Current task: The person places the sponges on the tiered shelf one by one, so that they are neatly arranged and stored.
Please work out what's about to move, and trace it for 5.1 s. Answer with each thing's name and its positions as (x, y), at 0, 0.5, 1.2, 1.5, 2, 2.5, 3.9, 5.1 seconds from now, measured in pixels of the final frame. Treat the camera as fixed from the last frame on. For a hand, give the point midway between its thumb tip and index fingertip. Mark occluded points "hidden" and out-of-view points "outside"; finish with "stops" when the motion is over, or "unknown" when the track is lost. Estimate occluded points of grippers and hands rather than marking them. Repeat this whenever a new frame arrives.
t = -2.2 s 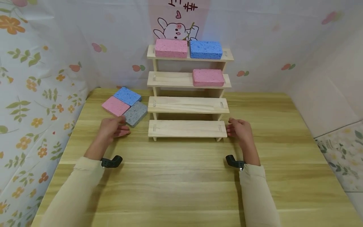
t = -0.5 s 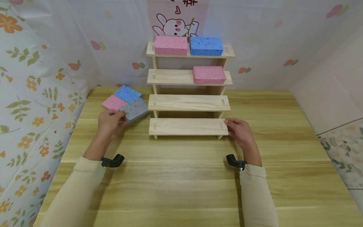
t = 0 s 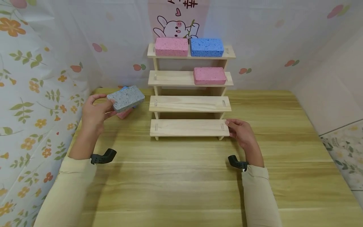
gray sponge: (126, 98) (128, 83) (151, 74) (161, 74) (169, 75) stops
left hand: (111, 97) (112, 82) (137, 70) (147, 68) (156, 67) (159, 67) (138, 64) (110, 93)

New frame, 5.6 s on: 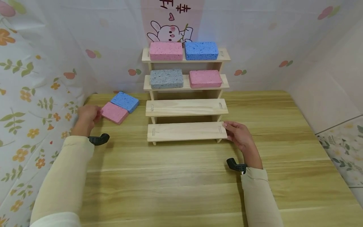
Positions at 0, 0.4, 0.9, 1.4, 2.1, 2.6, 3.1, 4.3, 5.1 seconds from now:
pink sponge: (114, 113) (114, 113) (113, 112) (110, 112) (114, 104) (129, 106) (145, 105) (168, 105) (167, 106)
left hand: (102, 107) (101, 111) (103, 110) (101, 110) (103, 100) (118, 103) (132, 102) (156, 101) (145, 100)

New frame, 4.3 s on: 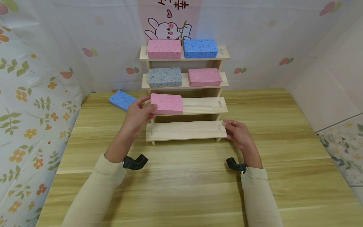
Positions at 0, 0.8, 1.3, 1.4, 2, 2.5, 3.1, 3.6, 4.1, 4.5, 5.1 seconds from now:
blue sponge: (123, 100) (123, 100) (123, 100) (123, 100) (123, 100) (123, 100) (124, 100) (121, 99) (113, 94) (113, 90) (139, 87)
left hand: (155, 101) (143, 99) (125, 94) (124, 95) (124, 105) (126, 107) (126, 109) (119, 106) (103, 96) (100, 90) (125, 82)

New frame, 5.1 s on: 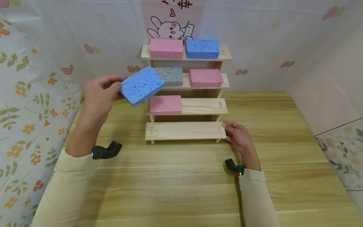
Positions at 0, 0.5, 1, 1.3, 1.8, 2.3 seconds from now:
blue sponge: (142, 85) (173, 96) (194, 100) (202, 102) stops
left hand: (126, 80) (158, 85) (182, 89) (191, 89) (196, 90) (194, 86)

